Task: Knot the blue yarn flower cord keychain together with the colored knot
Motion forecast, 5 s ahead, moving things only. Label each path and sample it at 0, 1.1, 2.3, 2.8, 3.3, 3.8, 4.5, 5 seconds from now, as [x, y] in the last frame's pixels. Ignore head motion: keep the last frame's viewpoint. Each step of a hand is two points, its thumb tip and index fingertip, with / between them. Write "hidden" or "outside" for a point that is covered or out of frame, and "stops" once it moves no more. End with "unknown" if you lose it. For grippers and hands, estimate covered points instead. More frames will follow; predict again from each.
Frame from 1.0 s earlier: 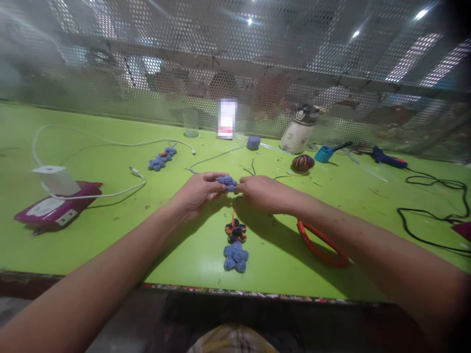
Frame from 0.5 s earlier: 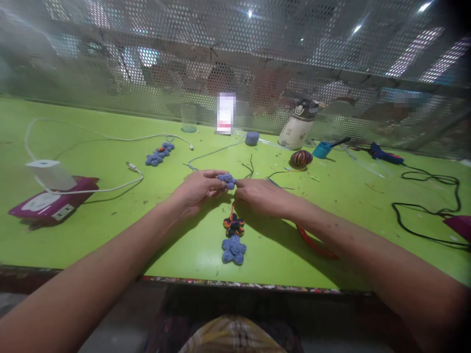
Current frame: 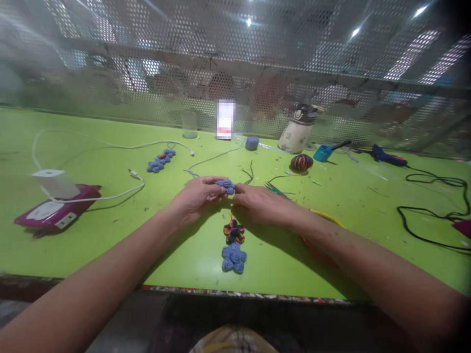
blue yarn flower: [226, 186] [238, 195] stops
left hand: [227, 192]/[230, 181] [237, 204]/[238, 196] [236, 205]/[239, 203] [236, 202]/[241, 202] [240, 205]/[244, 204] [242, 207]/[248, 203] [242, 206]/[246, 202] [238, 201]/[242, 201]
right hand: [238, 208]/[232, 207] [242, 199]/[241, 197] [240, 200]/[238, 196] [246, 202]/[239, 198] [243, 199]/[240, 198] [241, 197]/[240, 196] [241, 196]/[239, 192] [251, 193]/[252, 200]

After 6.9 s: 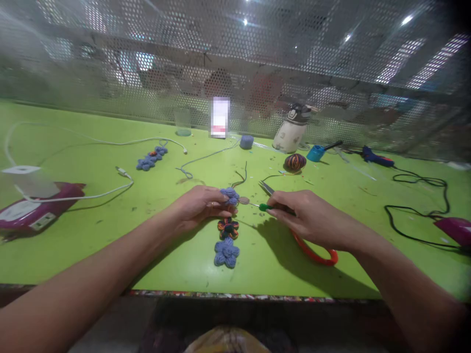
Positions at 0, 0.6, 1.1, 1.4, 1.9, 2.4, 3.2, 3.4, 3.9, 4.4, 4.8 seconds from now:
green-handled crochet hook: [266, 208] [258, 200] [251, 199] [252, 198] [254, 198] [254, 199] [253, 201] [252, 201] [249, 202] [252, 206] [254, 209]
right hand: [270, 211]/[271, 216] [267, 199]/[275, 207] [270, 196]/[266, 201] [276, 197]/[269, 203] [278, 198]/[273, 206] [277, 199]/[272, 206] [278, 202]/[274, 212] [277, 202]/[272, 211] [273, 204]/[269, 213] [267, 207]/[267, 217] [260, 210]/[261, 217]

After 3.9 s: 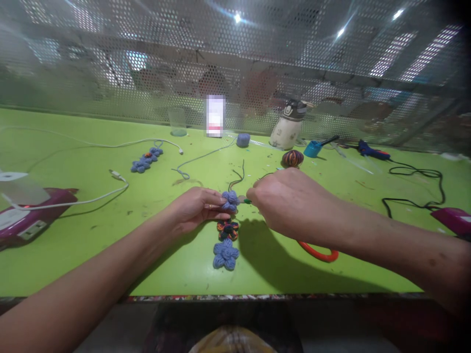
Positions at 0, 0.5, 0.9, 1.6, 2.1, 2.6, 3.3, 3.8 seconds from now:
blue yarn flower: [230, 201] [230, 200] [235, 199] [239, 206] stops
green-handled crochet hook: [248, 201] [251, 205] [253, 207] [255, 214] [253, 216] stops
right hand: [273, 202]/[269, 211] [266, 205]/[266, 215] [259, 208]/[261, 215] [260, 217]/[261, 224] [257, 218]/[259, 227] stops

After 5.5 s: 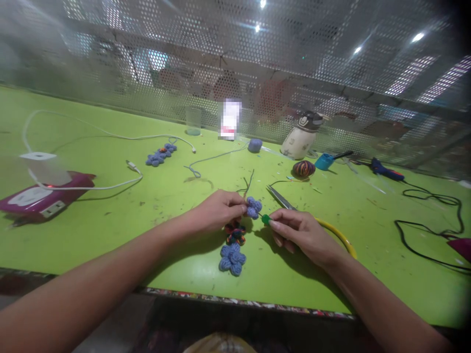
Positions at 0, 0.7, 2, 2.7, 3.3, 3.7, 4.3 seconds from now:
right hand: [268, 223]/[271, 230] [269, 222]/[271, 229] [266, 224]/[269, 232] [270, 227]/[268, 231] [279, 227]/[271, 228] stops

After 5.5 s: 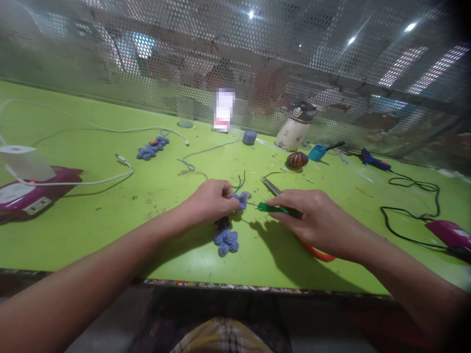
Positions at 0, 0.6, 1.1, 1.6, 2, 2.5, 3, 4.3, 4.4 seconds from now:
blue yarn flower: [241, 201] [240, 205] [243, 201] [242, 200] [243, 195] [243, 193] [238, 188] [233, 187] [232, 186]
multicolored and blue yarn flowers on a cord: [225, 232] [228, 234] [229, 233] [228, 234] [228, 234] [229, 233] [228, 234] [231, 224] [230, 224]
green-handled crochet hook: [269, 208] [266, 216] [325, 191] [427, 147] [252, 186] [248, 181] [258, 181] [296, 187] [315, 184]
left hand: [237, 205]/[230, 205] [234, 208]/[231, 209] [236, 206]/[233, 206] [239, 205]/[234, 206] [239, 204]/[238, 204] [244, 196]/[238, 202] [238, 186]/[233, 192] [235, 189]/[228, 187] [234, 190]/[228, 188]
right hand: [274, 213]/[266, 211] [273, 222]/[263, 218] unknown

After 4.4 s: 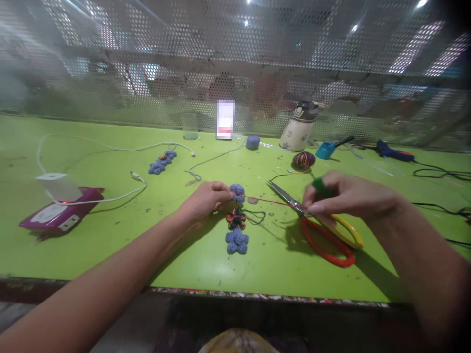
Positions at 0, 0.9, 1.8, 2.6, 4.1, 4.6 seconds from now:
blue yarn flower: [237, 193] [241, 196] [244, 199] stops
green-handled crochet hook: [319, 185] [249, 183] [254, 185] [252, 188] stops
left hand: [239, 197]/[233, 195] [243, 201]/[238, 197] [242, 206]/[238, 207] [226, 187]/[224, 185] [223, 194]/[226, 192] [232, 197]/[229, 199]
right hand: [310, 210]/[314, 217] [243, 193]/[245, 199] [248, 194]/[249, 199] stops

